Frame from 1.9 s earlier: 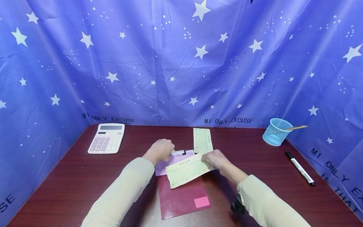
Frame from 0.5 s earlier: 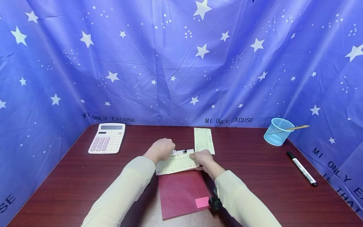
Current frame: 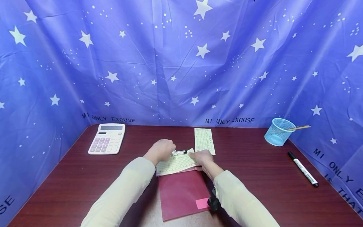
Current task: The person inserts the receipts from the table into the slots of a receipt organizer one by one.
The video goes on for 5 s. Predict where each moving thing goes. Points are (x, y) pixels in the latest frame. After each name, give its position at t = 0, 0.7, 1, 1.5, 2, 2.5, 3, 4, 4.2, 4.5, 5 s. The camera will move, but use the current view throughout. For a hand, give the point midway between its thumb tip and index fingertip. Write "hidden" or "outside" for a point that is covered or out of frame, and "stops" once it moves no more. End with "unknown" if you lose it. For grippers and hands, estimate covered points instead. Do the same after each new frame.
pale yellow receipt: (204, 141) (204, 141) (204, 141) (204, 141) (204, 141) (204, 141) (207, 146) (207, 145) (210, 143) (214, 141) (216, 139)
right hand: (194, 156) (194, 157) (193, 157) (198, 156) (215, 150) (216, 154) (224, 156) (224, 147) (228, 145) (233, 144) (236, 138)

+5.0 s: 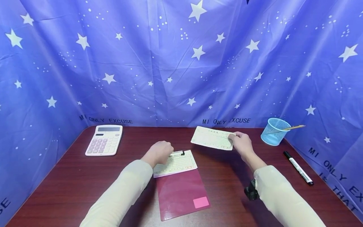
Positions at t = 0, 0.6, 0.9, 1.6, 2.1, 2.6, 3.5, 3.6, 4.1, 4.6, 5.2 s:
pale yellow receipt: (213, 139) (191, 162) (187, 167) (176, 168) (172, 167) (172, 165) stops
right hand: (232, 138) (207, 151) (201, 156) (194, 161) (190, 162) (189, 161) (189, 158) (190, 158) (190, 158) (190, 157) (196, 158)

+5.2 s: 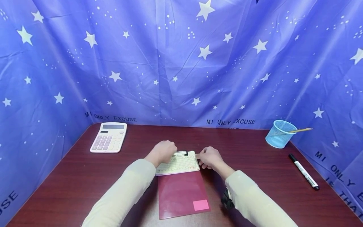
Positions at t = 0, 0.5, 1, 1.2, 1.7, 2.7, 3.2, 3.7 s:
right hand: (200, 158) (200, 165) (196, 170) (195, 171) (192, 172) stops

